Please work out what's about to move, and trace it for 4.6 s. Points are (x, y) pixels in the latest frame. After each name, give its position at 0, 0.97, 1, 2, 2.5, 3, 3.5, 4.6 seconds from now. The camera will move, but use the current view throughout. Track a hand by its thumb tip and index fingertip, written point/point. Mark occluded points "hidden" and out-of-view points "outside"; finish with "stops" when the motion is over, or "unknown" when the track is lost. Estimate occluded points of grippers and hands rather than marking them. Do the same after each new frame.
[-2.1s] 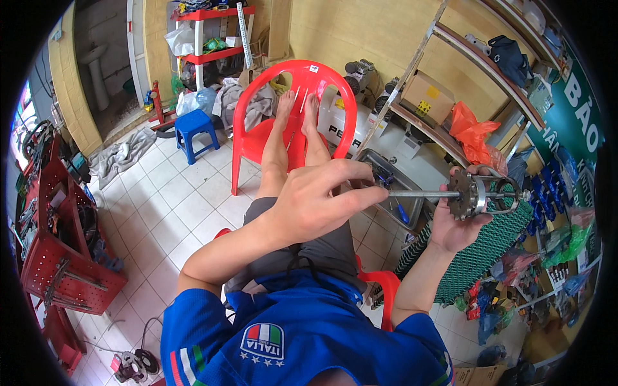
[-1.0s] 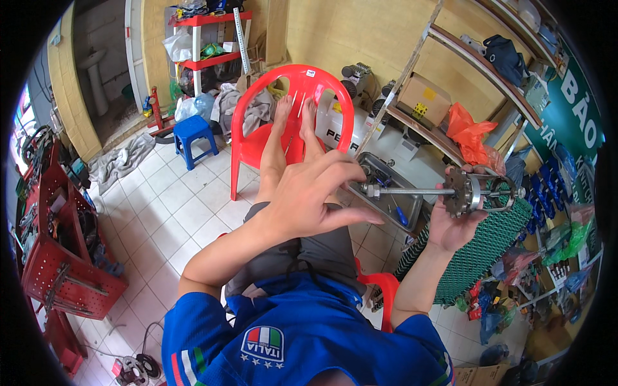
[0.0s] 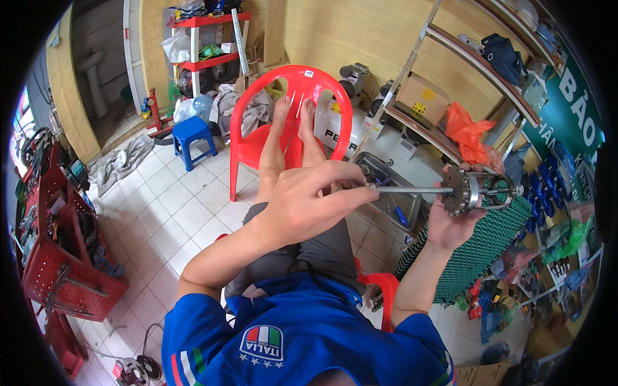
silver hex nut: (372, 189) (356, 201) (353, 202) (359, 190) (360, 190) (359, 187) (353, 192) hidden
left hand: (366, 205)/(360, 183) (355, 202)/(347, 179) (354, 202)/(347, 179) (353, 199)/(347, 180) (352, 193)/(353, 177) (346, 194)/(348, 178) (348, 198)/(345, 175) (357, 196)/(354, 176)

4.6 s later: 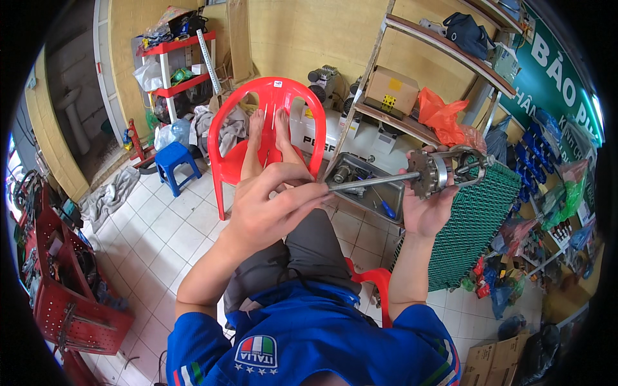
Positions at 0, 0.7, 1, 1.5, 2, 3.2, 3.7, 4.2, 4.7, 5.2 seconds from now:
metal sprocket assembly with threaded rod: (429, 174) (429, 173) (429, 173) (426, 173) (429, 172) (431, 171) (428, 172) (426, 171) (419, 171) (413, 170)
silver hex nut: hidden (320, 188) (318, 189) (315, 191) (320, 194) (320, 188) (314, 195) (313, 190) (300, 183) (288, 175)
left hand: (324, 201)/(315, 182) (318, 201)/(310, 180) (313, 206)/(309, 185) (311, 200)/(308, 180) (318, 201)/(311, 182) (316, 202)/(306, 184) (313, 209)/(303, 185) (314, 196)/(303, 182) (314, 193)/(303, 169) (291, 183)/(283, 158)
right hand: (457, 191)/(441, 146) (457, 191)/(441, 147) (458, 191)/(441, 148) (456, 190)/(438, 148) (457, 189)/(439, 147) (459, 187)/(440, 147) (458, 189)/(437, 148) (457, 187)/(437, 145) (442, 189)/(434, 145) (433, 185)/(432, 142)

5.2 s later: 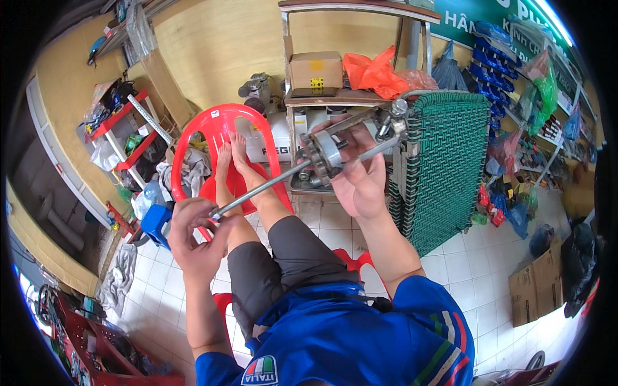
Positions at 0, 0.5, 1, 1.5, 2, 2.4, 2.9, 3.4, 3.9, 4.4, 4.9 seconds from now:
left hand: (220, 220)/(204, 202) (221, 220)/(187, 205) (206, 217)/(198, 209) (229, 223)/(205, 203) (220, 222)/(190, 207) (220, 221)/(205, 211) (215, 220)/(200, 213) (220, 222)/(199, 213) (217, 221)/(216, 217) (219, 218)/(217, 215) (209, 217)/(212, 215)
right hand: (349, 163)/(338, 115) (346, 160)/(336, 115) (342, 159)/(333, 116) (348, 158)/(336, 114) (347, 156)/(336, 114) (353, 156)/(338, 115) (354, 155)/(338, 113) (355, 155)/(337, 113) (359, 154)/(338, 113) (356, 160)/(338, 115) (359, 160)/(339, 114)

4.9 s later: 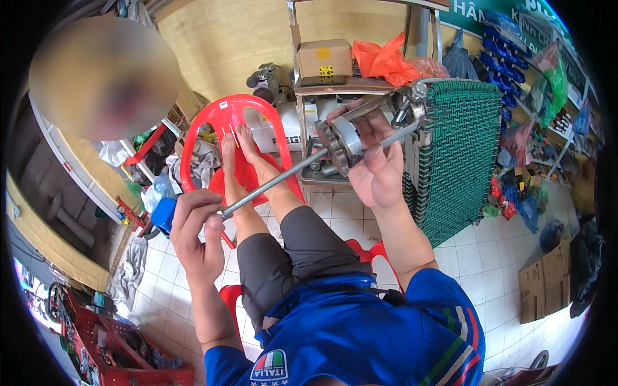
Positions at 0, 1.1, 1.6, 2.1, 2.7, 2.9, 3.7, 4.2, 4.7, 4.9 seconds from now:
metal sprocket assembly with threaded rod: (340, 145) (382, 124) (414, 114) (422, 103) (417, 111) (417, 109) (397, 119) (338, 143) (345, 137) (343, 140)
silver hex nut: (221, 215) (265, 190) (311, 171) (340, 151) (335, 150) (336, 148) (287, 195) (212, 221) (205, 213) (207, 215)
left hand: (218, 210)/(221, 206) (98, 245)/(133, 272) (127, 367)/(141, 367) (130, 362)/(134, 361) (146, 385)/(148, 380) outside/(154, 381) (133, 346)/(113, 331) (232, 223)/(211, 203) (212, 217)/(195, 203) (210, 218)/(198, 204)
right hand: (374, 149)/(352, 101) (415, 136)/(389, 94) (452, 133)/(404, 92) (456, 122)/(413, 86) (446, 123)/(401, 88) (444, 121)/(399, 87) (439, 141)/(388, 96) (382, 147)/(347, 104) (388, 141)/(347, 102) (388, 143)/(345, 102)

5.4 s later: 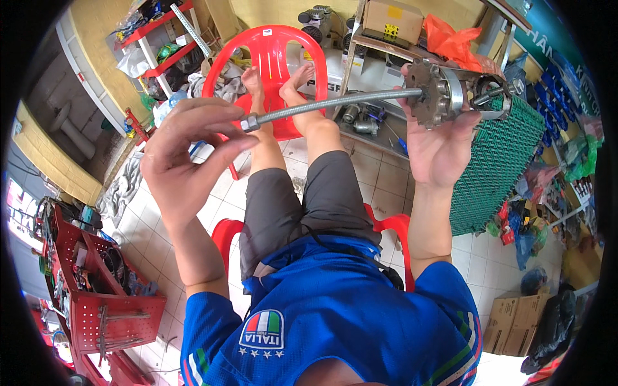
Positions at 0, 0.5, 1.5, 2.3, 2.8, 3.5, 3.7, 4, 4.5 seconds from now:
metal sprocket assembly with threaded rod: (436, 94) (433, 93) (436, 95) (438, 93) (434, 91) (430, 92) (426, 97) (425, 101) (410, 95)
silver hex nut: (249, 123) (245, 126) (244, 124) (246, 121) (241, 120) (240, 119) (238, 145) (218, 145) (213, 138)
left hand: (244, 134)/(231, 109) (254, 135)/(241, 108) (253, 133)/(243, 111) (255, 137)/(245, 107) (256, 126)/(238, 101) (253, 124)/(234, 99) (247, 150)/(232, 125) (242, 160)/(226, 138) (226, 133)/(210, 110)
right hand: (480, 118)/(448, 63) (482, 116)/(443, 60) (481, 118)/(446, 61) (482, 119)/(451, 64) (480, 117)/(446, 59) (478, 118)/(442, 63) (479, 119)/(439, 63) (472, 126)/(435, 63) (452, 120)/(423, 62)

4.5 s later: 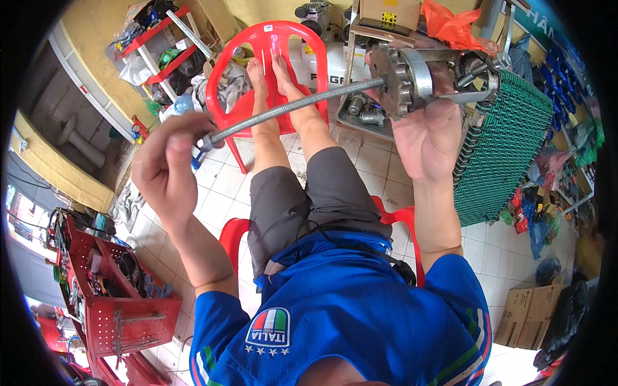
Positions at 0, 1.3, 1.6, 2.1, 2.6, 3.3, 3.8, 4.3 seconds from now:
metal sprocket assembly with threaded rod: (404, 81) (410, 74) (414, 72) (408, 72) (415, 67) (410, 71) (410, 69) (403, 71)
silver hex nut: (206, 143) (211, 122) (211, 128) (215, 115) (209, 111) (212, 127) stops
left hand: (218, 136)/(200, 115) (220, 126)/(210, 112) (233, 134)/(209, 110) (227, 135)/(195, 102) (217, 125)/(202, 114) (219, 133)/(201, 111) (214, 121)/(202, 103) (209, 127)/(211, 114)
right hand: (450, 104)/(415, 45) (458, 95)/(424, 51) (461, 90)/(424, 47) (455, 89)/(422, 48) (459, 82)/(424, 45) (456, 83)/(419, 47) (454, 80)/(420, 45) (448, 85)/(420, 50)

